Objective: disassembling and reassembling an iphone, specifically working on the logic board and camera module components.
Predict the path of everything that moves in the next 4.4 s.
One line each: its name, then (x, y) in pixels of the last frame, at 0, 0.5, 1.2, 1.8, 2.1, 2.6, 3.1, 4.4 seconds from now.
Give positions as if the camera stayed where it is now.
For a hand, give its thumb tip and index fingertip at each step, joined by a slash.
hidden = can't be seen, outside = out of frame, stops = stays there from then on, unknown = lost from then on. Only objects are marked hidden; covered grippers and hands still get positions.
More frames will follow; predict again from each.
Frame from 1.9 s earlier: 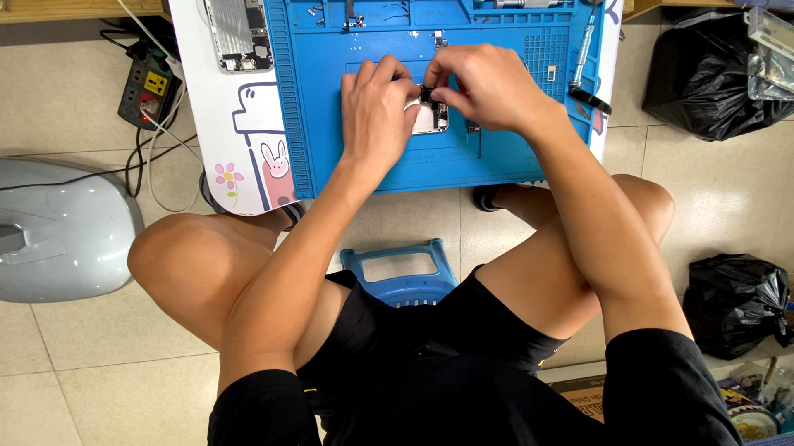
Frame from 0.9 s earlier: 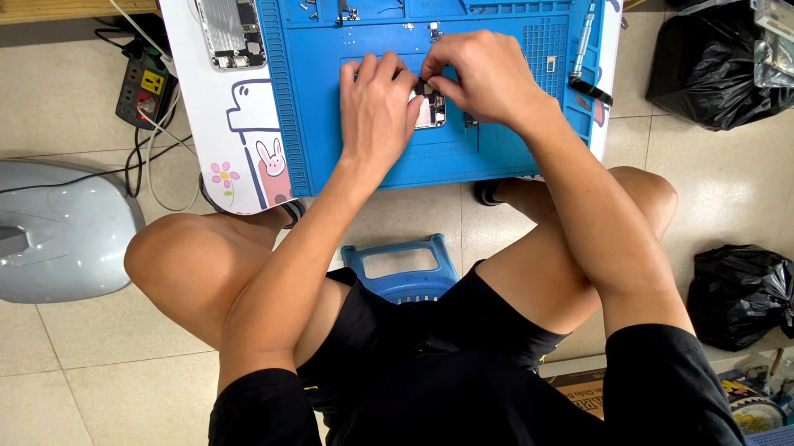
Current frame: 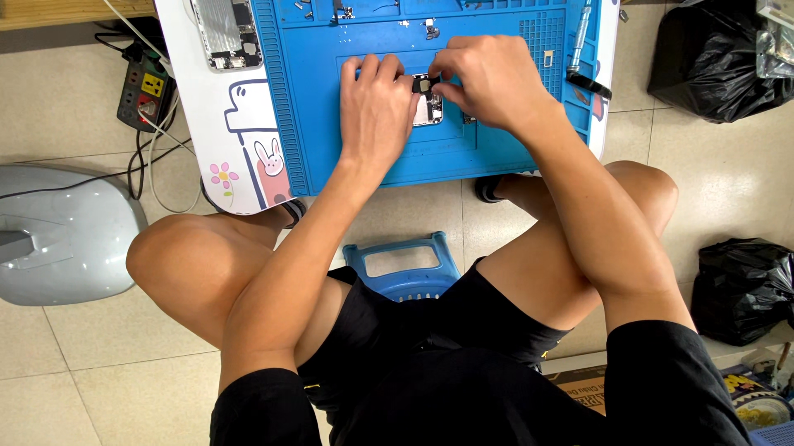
right hand: (439, 85)/(438, 76) (439, 80)/(438, 77) (438, 85)/(442, 83) (444, 72)/(454, 86) (443, 73)/(436, 76) stops

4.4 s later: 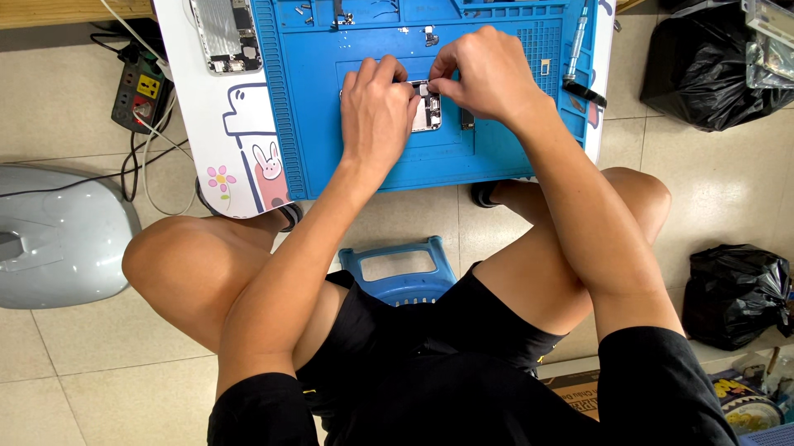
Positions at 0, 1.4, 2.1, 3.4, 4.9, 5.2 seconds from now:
left hand: (418, 96)/(407, 99) (398, 107)/(409, 97) (416, 125)/(411, 95) (428, 129)/(422, 90) stops
right hand: (434, 82)/(439, 80) (432, 83)/(431, 82) (433, 80)/(431, 82) (435, 76)/(432, 79) (581, 34)/(588, 30) (572, 45)/(586, 35)

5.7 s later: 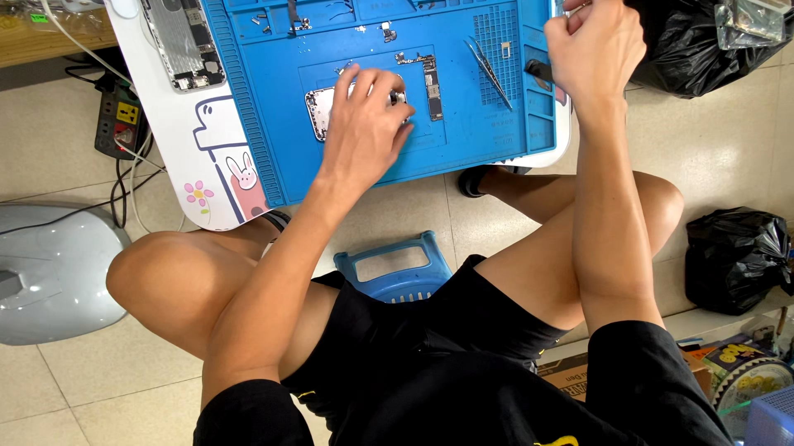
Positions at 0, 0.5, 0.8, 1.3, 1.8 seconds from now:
light blue precision screwdriver: (571, 11) (535, 6) (503, 12) outside (458, 35)
left hand: (410, 125)/(407, 112) (422, 126)/(415, 135) (420, 117)/(416, 131) (435, 115)/(428, 115) (363, 54)/(376, 46)
right hand: (572, 22)/(571, 14) (554, 5)/(529, 12) (521, 1)/(497, 15) outside/(512, 5) (431, 21)/(419, 32)

